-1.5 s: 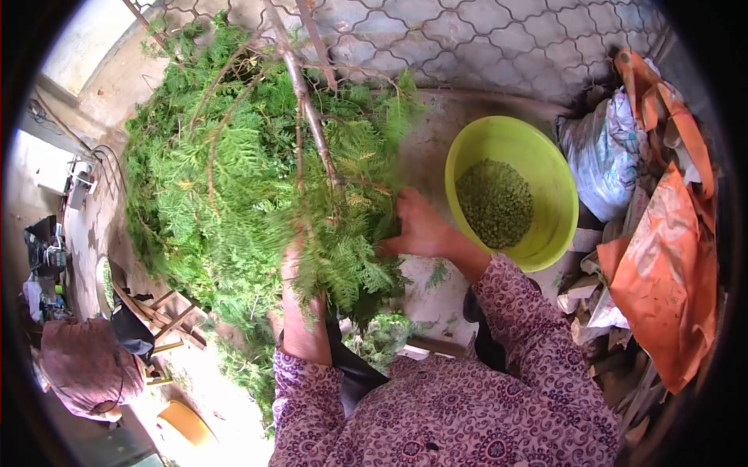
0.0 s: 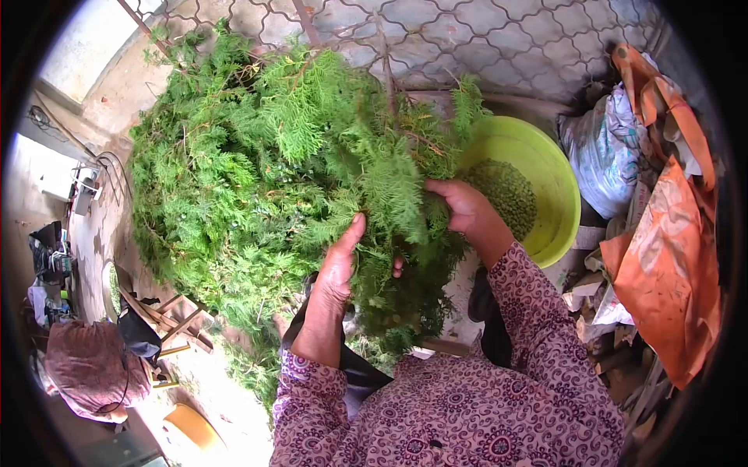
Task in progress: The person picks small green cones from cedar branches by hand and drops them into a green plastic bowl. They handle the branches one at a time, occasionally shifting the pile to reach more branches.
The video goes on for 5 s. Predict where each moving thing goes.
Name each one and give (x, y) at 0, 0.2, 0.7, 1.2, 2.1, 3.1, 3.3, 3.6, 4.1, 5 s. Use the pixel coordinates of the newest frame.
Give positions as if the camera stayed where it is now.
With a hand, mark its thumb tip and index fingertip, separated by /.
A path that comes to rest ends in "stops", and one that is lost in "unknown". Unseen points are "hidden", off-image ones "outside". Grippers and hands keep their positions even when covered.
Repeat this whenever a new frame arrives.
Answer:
leafy cedar branch: (380, 193) (372, 193) (323, 204) (343, 189) (350, 206) (345, 210) (343, 210) (335, 212) (328, 216) (355, 202)
left hand: (359, 215)/(390, 221) (350, 209)/(390, 217) (321, 210)/(356, 200) (333, 210)/(366, 204) (352, 214)/(367, 211) (360, 220)/(372, 216) (360, 220)/(372, 216) (342, 216)/(354, 214) (335, 212)/(353, 214) (380, 231)/(377, 224)
right hand: (421, 180)/(408, 184) (412, 185)/(409, 179) (392, 232)/(385, 224) (384, 247)/(379, 233) (393, 244)/(387, 242) (389, 257)/(389, 240) (389, 254)/(392, 244) (401, 244)/(394, 249) (385, 257)/(392, 248) (406, 214)/(406, 220)

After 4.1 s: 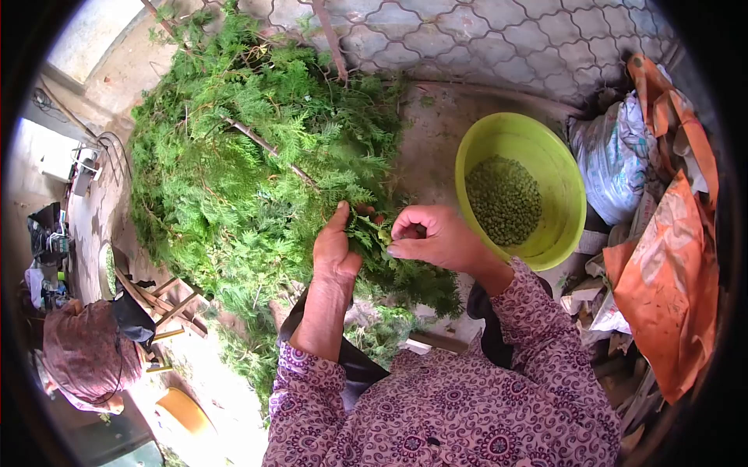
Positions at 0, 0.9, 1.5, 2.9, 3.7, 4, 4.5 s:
leafy cedar branch: (333, 204) (363, 191) (349, 195) (343, 198) (371, 201) (392, 197) (391, 226)
left hand: (341, 201)/(360, 204) (388, 223)/(384, 215) (368, 215)/(368, 212) (355, 195)/(362, 194) (379, 211)/(386, 210) (384, 235)/(366, 207) (404, 266)/(402, 259)
right hand: (393, 251)/(400, 242) (416, 207)/(416, 214) (421, 210)/(421, 211) (407, 254)/(408, 235) (418, 212)/(421, 209) (419, 227)/(418, 220) (419, 251)/(416, 243)

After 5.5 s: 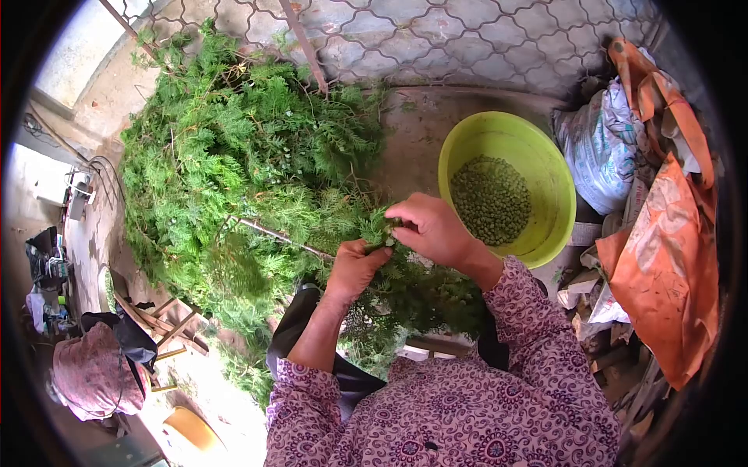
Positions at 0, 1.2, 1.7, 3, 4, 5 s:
leafy cedar branch: (351, 248) (344, 248) (347, 247) (355, 252) (345, 251) (350, 263)
left hand: (390, 249)/(392, 250) (384, 251)/(389, 247) (386, 260)/(391, 257) (379, 262)/(384, 256) (385, 253)/(388, 256) (355, 234)/(361, 228)
right hand: (400, 227)/(394, 213) (402, 233)/(402, 217) (421, 224)/(425, 227) (464, 161)/(462, 155) (387, 242)/(386, 235) (387, 261)/(395, 253)

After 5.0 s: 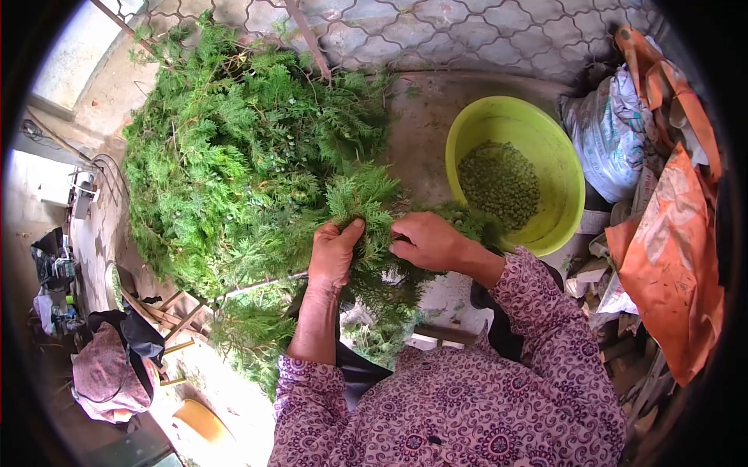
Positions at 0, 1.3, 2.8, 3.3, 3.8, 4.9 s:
leafy cedar branch: (356, 251) (353, 233) (344, 228) (351, 221) (342, 205) (387, 204)
left hand: (361, 222)/(367, 214) (318, 212)/(317, 215) (306, 204)/(310, 205) (321, 204)/(321, 201) (287, 202)/(291, 206) (362, 230)/(356, 212)
right hand: (394, 248)/(402, 240) (502, 139)/(501, 128) (383, 226)/(397, 201) (386, 227)/(385, 217) (478, 156)/(468, 151) (408, 238)/(418, 225)

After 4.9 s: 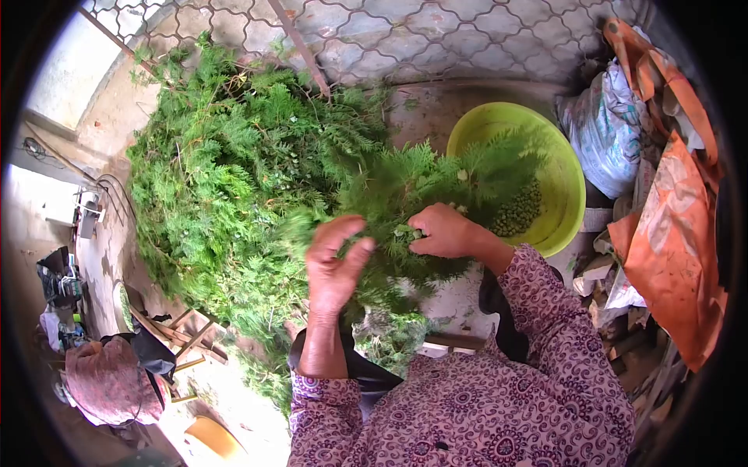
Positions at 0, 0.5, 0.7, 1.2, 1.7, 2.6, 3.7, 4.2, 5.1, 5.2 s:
leafy cedar branch: (392, 216) (397, 216) (407, 218) (353, 196) (350, 207) (333, 218) (332, 221) (325, 212) stops
left hand: (369, 242)/(362, 225) (409, 261)/(400, 216) (423, 259)/(417, 211) (371, 214)/(360, 168) (373, 228)/(372, 190) (356, 242)/(358, 195) (363, 224)/(357, 193) (335, 225)/(329, 195) (342, 224)/(341, 186) (337, 228)/(334, 189)
right hand: (414, 247)/(423, 235) (436, 270)/(437, 258) (439, 274)/(439, 261) (427, 239)/(420, 206) (400, 241)/(397, 220) (387, 232)/(384, 236) (374, 259)/(380, 250) (396, 226)/(397, 221) (380, 238)/(385, 260) (386, 253)/(391, 273)

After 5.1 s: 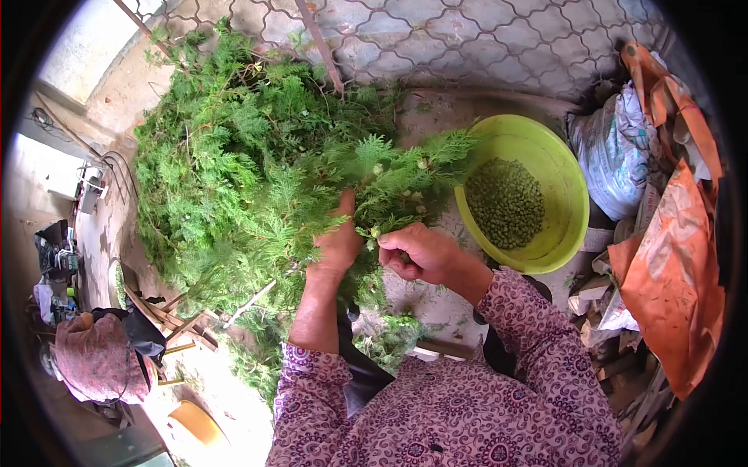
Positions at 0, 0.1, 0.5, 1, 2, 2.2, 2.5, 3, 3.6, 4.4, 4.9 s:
leafy cedar branch: (333, 210) (331, 211) (329, 210) (333, 209) (330, 205) (335, 202) (337, 202) (333, 200) (342, 199) (328, 196) (318, 192)
handful of small green cones: hidden hidden (399, 237) (395, 248) (391, 273) hidden hidden hidden hidden hidden hidden
handful of small green cones: hidden hidden hidden hidden hidden hidden (372, 220) (374, 209) (383, 212) (406, 219) (423, 224)
left hand: (346, 223)/(348, 185) (340, 226)/(341, 187) (334, 226)/(334, 193) (345, 227)/(339, 189) (345, 225)/(331, 188) (329, 223)/(317, 187) (322, 225)/(306, 199) (329, 217)/(310, 193) (342, 216)/(328, 191) (331, 203)/(317, 186) (306, 212)/(300, 195)
right hand: (384, 241)/(387, 263) (389, 257)/(392, 276) (391, 209)/(383, 228) (380, 234)/(383, 245) (375, 252)/(371, 262) (423, 214)/(413, 213) (500, 157)/(504, 145) (399, 215)/(409, 199) (380, 225)/(386, 200) (377, 265)/(387, 257) (422, 226)/(416, 232)

